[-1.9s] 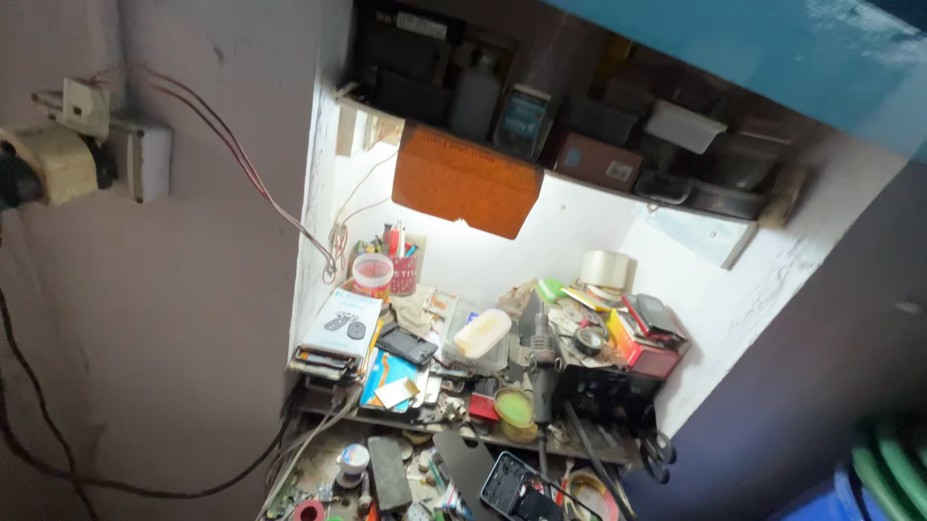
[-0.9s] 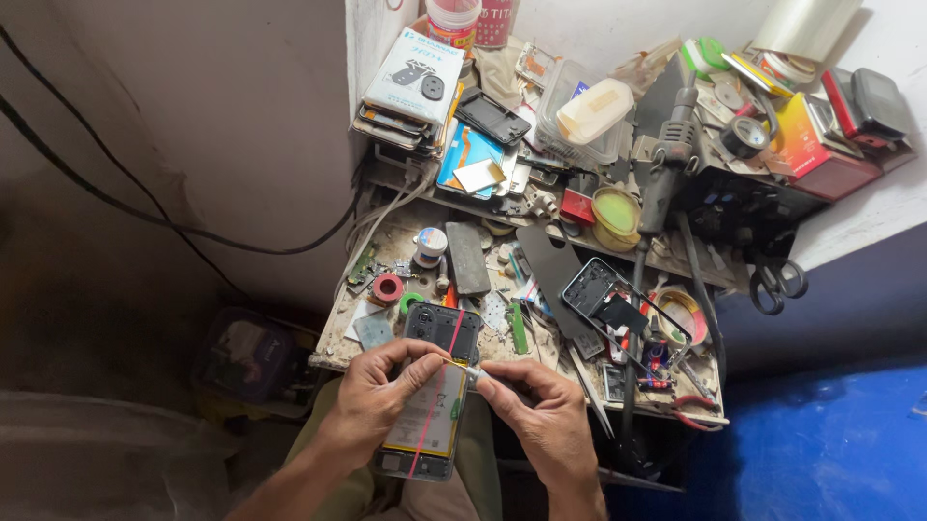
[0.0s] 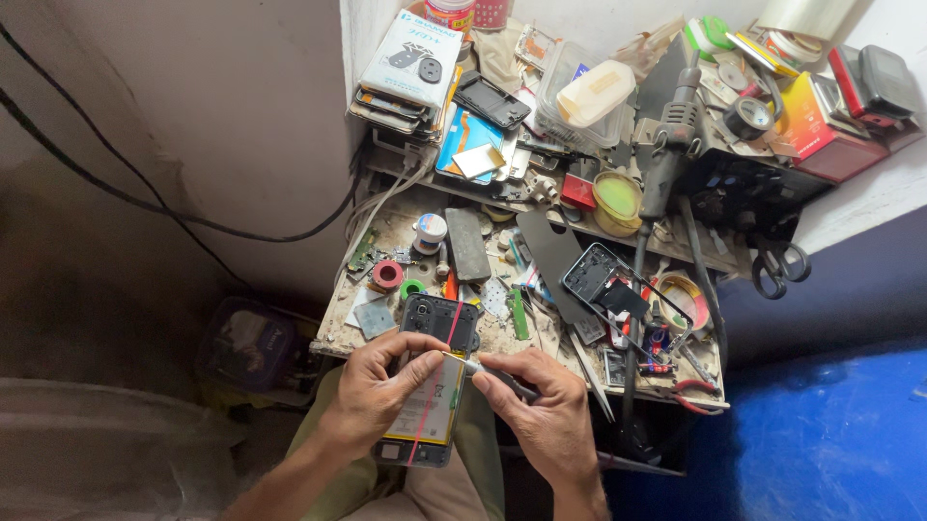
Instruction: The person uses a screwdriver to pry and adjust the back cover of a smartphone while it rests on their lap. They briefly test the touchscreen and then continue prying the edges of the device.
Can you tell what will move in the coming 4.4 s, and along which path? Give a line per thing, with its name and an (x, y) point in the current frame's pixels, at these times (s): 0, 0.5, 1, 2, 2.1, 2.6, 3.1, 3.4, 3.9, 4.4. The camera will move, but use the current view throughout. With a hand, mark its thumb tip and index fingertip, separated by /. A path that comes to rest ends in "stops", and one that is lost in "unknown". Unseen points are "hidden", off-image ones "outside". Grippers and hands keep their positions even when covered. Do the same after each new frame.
smartphone with red rubber band: (427, 381) (427, 395) (425, 392) (420, 392) (416, 396) (415, 397) (421, 371) (421, 365) stops
small grey screwdriver: (491, 373) (491, 387) (511, 372) (495, 356) (493, 356) (494, 357) stops
left hand: (436, 358)/(446, 354) (434, 373)/(444, 370) (433, 377)/(440, 360) (426, 380)/(434, 359) (425, 378)/(434, 361) (426, 378)/(433, 363) (417, 400)/(435, 364) stops
right hand: (478, 384)/(481, 360) (477, 397)/(481, 373) (498, 375)/(507, 356) (482, 357)/(494, 342) (480, 355)/(490, 342) (480, 358)/(491, 342) (474, 365)/(490, 344) (481, 363)/(488, 351) stops

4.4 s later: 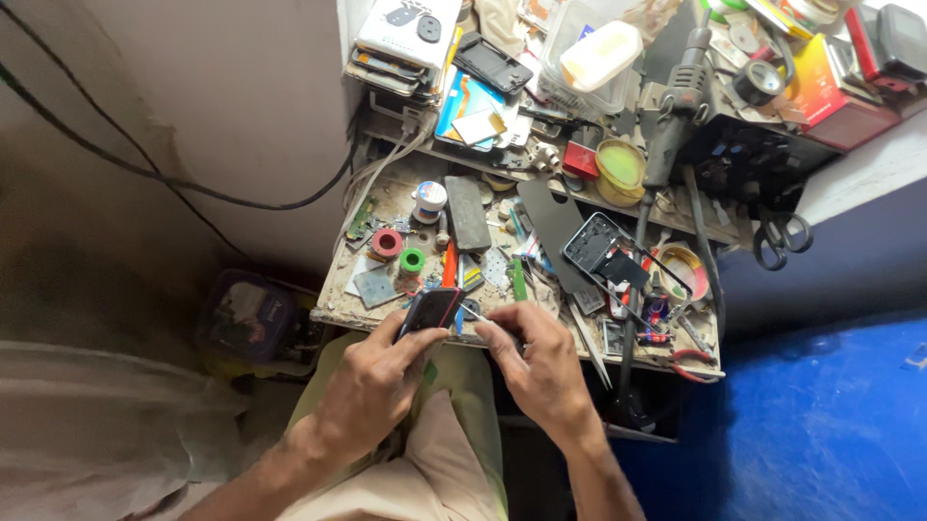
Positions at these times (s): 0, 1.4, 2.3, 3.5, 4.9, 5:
smartphone with red rubber band: (427, 323) (434, 330) (439, 330) (430, 352) stops
small grey screwdriver: (494, 327) (497, 339) (499, 340) (484, 333) (489, 347) (490, 347)
left hand: (423, 361)/(445, 326) (412, 377)/(446, 340) (420, 377)/(445, 346) (438, 327)/(452, 320) (432, 329)/(445, 330) (432, 329)/(445, 330)
right hand: (484, 329)/(493, 318) (487, 343)/(495, 330) (500, 338)/(504, 335) (499, 334)/(498, 333) (472, 355)/(480, 339) (471, 357)/(480, 339)

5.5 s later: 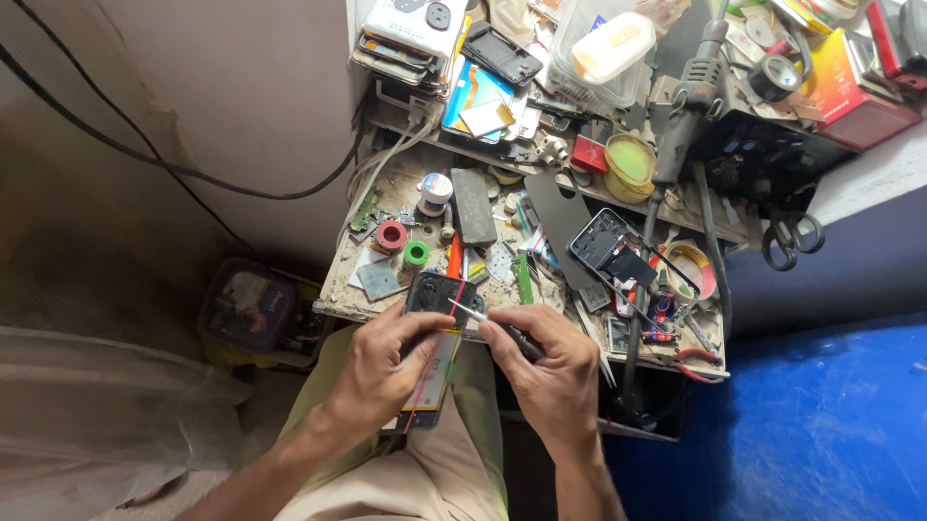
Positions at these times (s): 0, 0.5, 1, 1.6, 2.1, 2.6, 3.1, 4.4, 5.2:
smartphone with red rubber band: (429, 352) (432, 349) (434, 320) (429, 321) (428, 318) (428, 317) (427, 318) (426, 318) (384, 358)
small grey screwdriver: (497, 327) (488, 317) (483, 319) (480, 317) (485, 322) (476, 319) (479, 323) (479, 324) (533, 317)
left hand: (437, 342)/(448, 320) (435, 356)/(451, 328) (425, 364)/(449, 328) (410, 371)/(438, 329) (410, 367)/(438, 328) (409, 364)/(437, 325) (409, 365)/(436, 324) (410, 361)/(435, 326) (392, 345)/(402, 323)
right hand: (487, 328)/(495, 313) (476, 317)/(483, 301) (469, 334)/(488, 296) (470, 318)/(482, 307) (469, 326)/(480, 299) (466, 322)/(476, 305) (470, 327)/(480, 297) (465, 333)/(483, 295) (519, 313)/(527, 299)

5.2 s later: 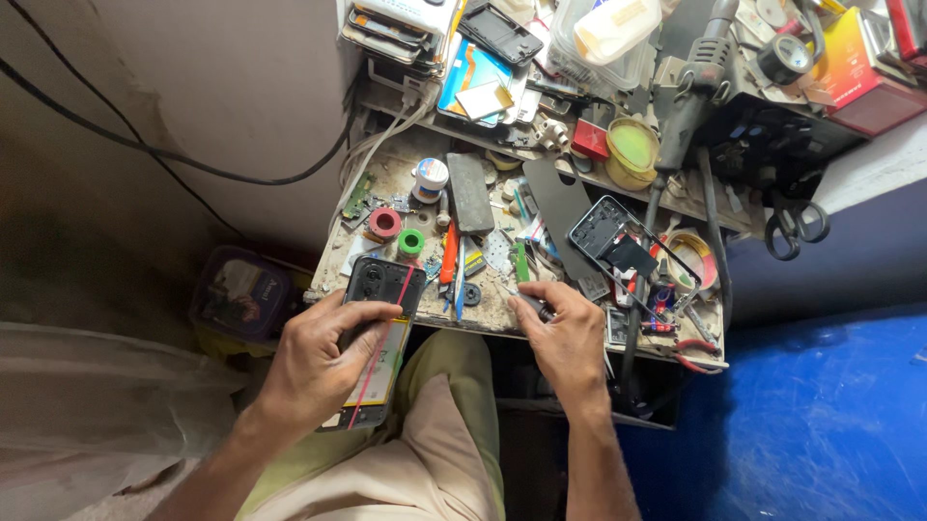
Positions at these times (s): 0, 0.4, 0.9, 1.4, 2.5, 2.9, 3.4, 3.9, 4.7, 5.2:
smartphone with red rubber band: (375, 344) (397, 329) (421, 331) (419, 333) (422, 321) (419, 338) stops
small grey screwdriver: (530, 302) (512, 310) (481, 317) (484, 325) (479, 299) (479, 300) (477, 333) (479, 332) (484, 314) (475, 304)
left hand: (383, 331)/(394, 308) (407, 309)/(417, 293) (427, 304)/(443, 302) (428, 309)/(442, 306) (417, 341)/(437, 307) (425, 334)/(437, 307) (421, 312)/(435, 307) (422, 315)/(436, 310) (423, 329)/(435, 305) (418, 342)/(436, 312)
right hand: (515, 298)/(524, 283) (498, 314)/(501, 296) (475, 324)/(474, 308) (469, 333)/(472, 314) (465, 300)/(474, 282) (468, 306)/(475, 285) (458, 340)/(469, 316) (463, 340)/(469, 317) (469, 319)/(479, 296) (459, 307)/(470, 285)

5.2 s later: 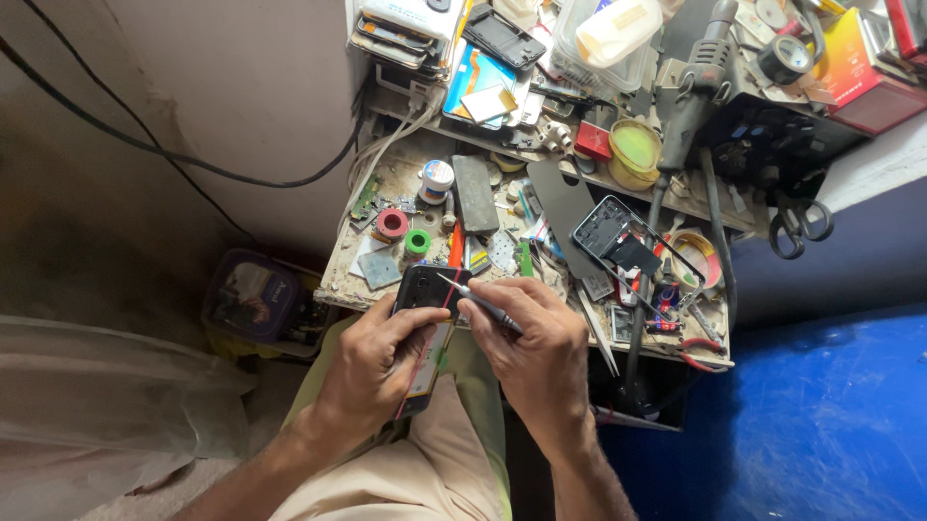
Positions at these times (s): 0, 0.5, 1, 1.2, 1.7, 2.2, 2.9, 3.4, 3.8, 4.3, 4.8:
smartphone with red rubber band: (424, 336) (422, 304) (415, 305) (415, 306) (418, 311) (417, 308) (412, 318) (412, 319) (412, 318) (365, 290) (348, 314)
small grey screwdriver: (481, 302) (481, 305) (471, 306) (473, 308) (482, 317) (482, 319) (465, 320) (467, 322) (467, 322) (447, 258) (433, 250)
left hand: (425, 341)/(443, 310) (412, 351)/(436, 312) (394, 358)/(428, 309) (395, 356)/(426, 308) (401, 353)/(429, 308) (398, 356)/(428, 307) (395, 361)/(421, 318) (395, 362)/(421, 317) (395, 362)/(419, 318) (365, 335)/(379, 296) (357, 298)/(362, 273)
right hand: (466, 305)/(476, 284) (466, 306)/(483, 296) (461, 313)/(476, 298) (464, 314)/(473, 301) (476, 312)/(479, 308) (465, 322)/(473, 307) (466, 325)/(470, 309) (468, 324)/(474, 297) (464, 325)/(473, 298) (450, 277)/(452, 250) (389, 346)/(417, 300)

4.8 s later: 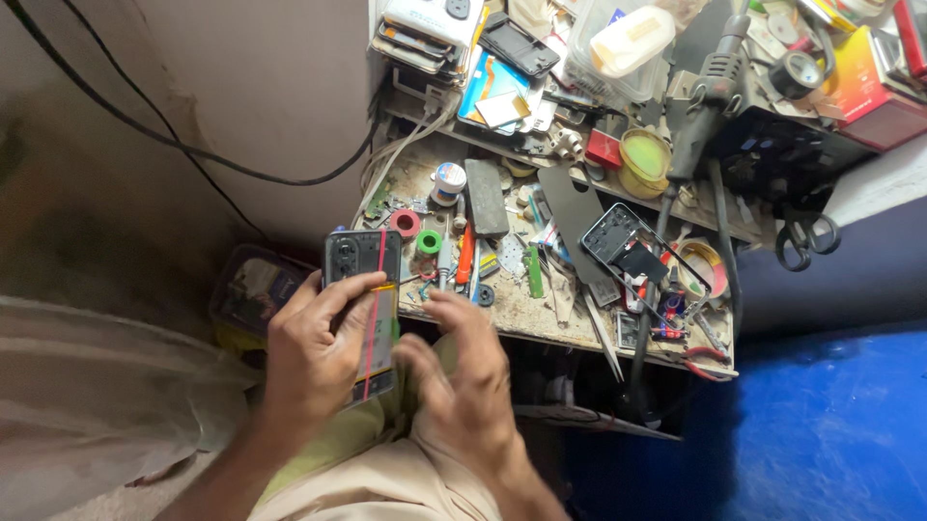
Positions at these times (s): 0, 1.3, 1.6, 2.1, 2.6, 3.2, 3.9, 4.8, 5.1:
smartphone with red rubber band: (362, 316) (479, 339) (480, 342) (479, 344) (473, 345) (470, 351) stops
left hand: (372, 300)/(378, 275) (471, 366)/(444, 279) (472, 360)/(445, 280) (464, 360)/(441, 275) (461, 347)/(422, 260) (437, 318)/(412, 255) (456, 366)/(412, 265) (460, 373)/(405, 262) (457, 370)/(402, 263)
right hand: (400, 348)/(430, 304) (535, 356)/(461, 326) (534, 361)/(456, 330) (536, 357)/(454, 328) (526, 359)/(451, 330) (529, 360)/(454, 326) (520, 361)/(442, 340) stops

